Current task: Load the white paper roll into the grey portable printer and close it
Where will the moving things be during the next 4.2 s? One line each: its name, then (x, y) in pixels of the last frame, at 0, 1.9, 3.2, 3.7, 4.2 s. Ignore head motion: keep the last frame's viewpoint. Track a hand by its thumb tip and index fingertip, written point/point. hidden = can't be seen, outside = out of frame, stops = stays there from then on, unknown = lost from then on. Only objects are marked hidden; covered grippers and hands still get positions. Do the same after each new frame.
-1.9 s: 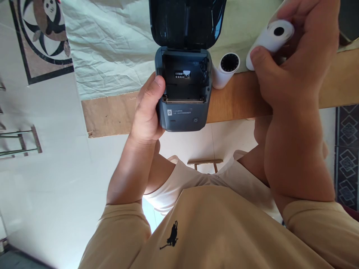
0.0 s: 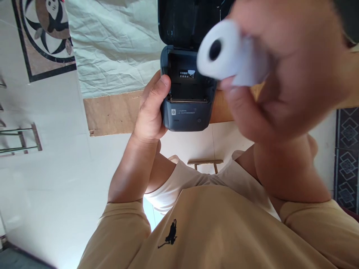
thick white paper roll: hidden (194, 113) (189, 112) (188, 112) (187, 108)
left hand: (139, 66)/(181, 74) (186, 107)/(179, 55) (170, 91)/(180, 74) (147, 73)/(178, 54) (146, 70)/(177, 75)

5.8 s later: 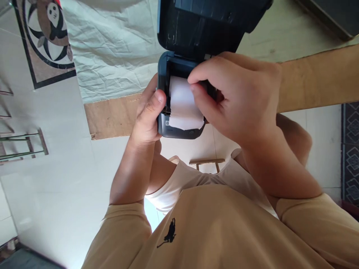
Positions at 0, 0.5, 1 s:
thick white paper roll: (185, 99) (191, 98) (305, 28)
left hand: (161, 91)/(178, 77) (149, 82)/(180, 83) (154, 79)/(181, 76)
right hand: (203, 81)/(195, 88) (200, 109)/(186, 75) (268, 50)/(281, 43)

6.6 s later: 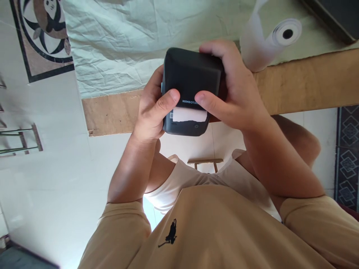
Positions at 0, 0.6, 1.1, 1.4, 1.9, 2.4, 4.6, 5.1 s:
grey portable printer: (191, 91) (187, 83) (186, 83) (184, 83) (188, 81) (188, 87) (191, 92) (193, 92)
thin white paper roll with wide black core: (190, 115) (187, 109) (185, 109) (183, 106) (186, 107) (192, 85) hidden (331, 11)
left hand: (174, 89)/(184, 71) (147, 63)/(183, 63) (136, 63)/(171, 77) (152, 62)/(163, 87) (143, 62)/(175, 76) (162, 82)/(185, 77) (163, 79)/(185, 78) (170, 81)/(185, 80)
right hand: (195, 98)/(195, 57) (196, 95)/(195, 44) (195, 99)/(196, 46) (192, 98)/(191, 47) (194, 98)/(208, 49) (219, 66)/(212, 73) unknown

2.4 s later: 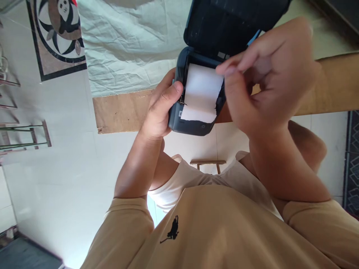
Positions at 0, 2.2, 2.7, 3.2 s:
thin white paper roll with wide black core: (202, 86) hidden (344, 13) (327, 17)
left hand: (175, 82)/(194, 78) (175, 80)/(195, 79) (181, 82)/(195, 81) (166, 84)/(193, 77)

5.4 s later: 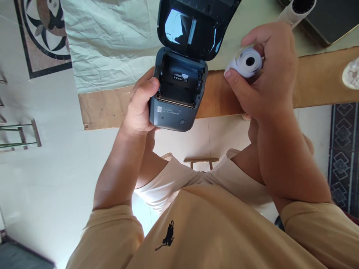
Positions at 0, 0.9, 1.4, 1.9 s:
grey portable printer: (179, 87) (175, 91) (173, 92) (173, 94)
thick white paper roll: (246, 64) (209, 71) (187, 75) (184, 71)

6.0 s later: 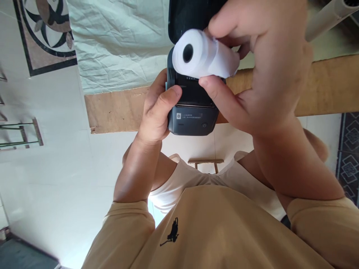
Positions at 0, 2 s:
thick white paper roll: (203, 56) (201, 113)
left hand: (180, 82)/(188, 80) (199, 114)/(185, 50)
right hand: (206, 81)/(204, 39) (245, 73)/(232, 60)

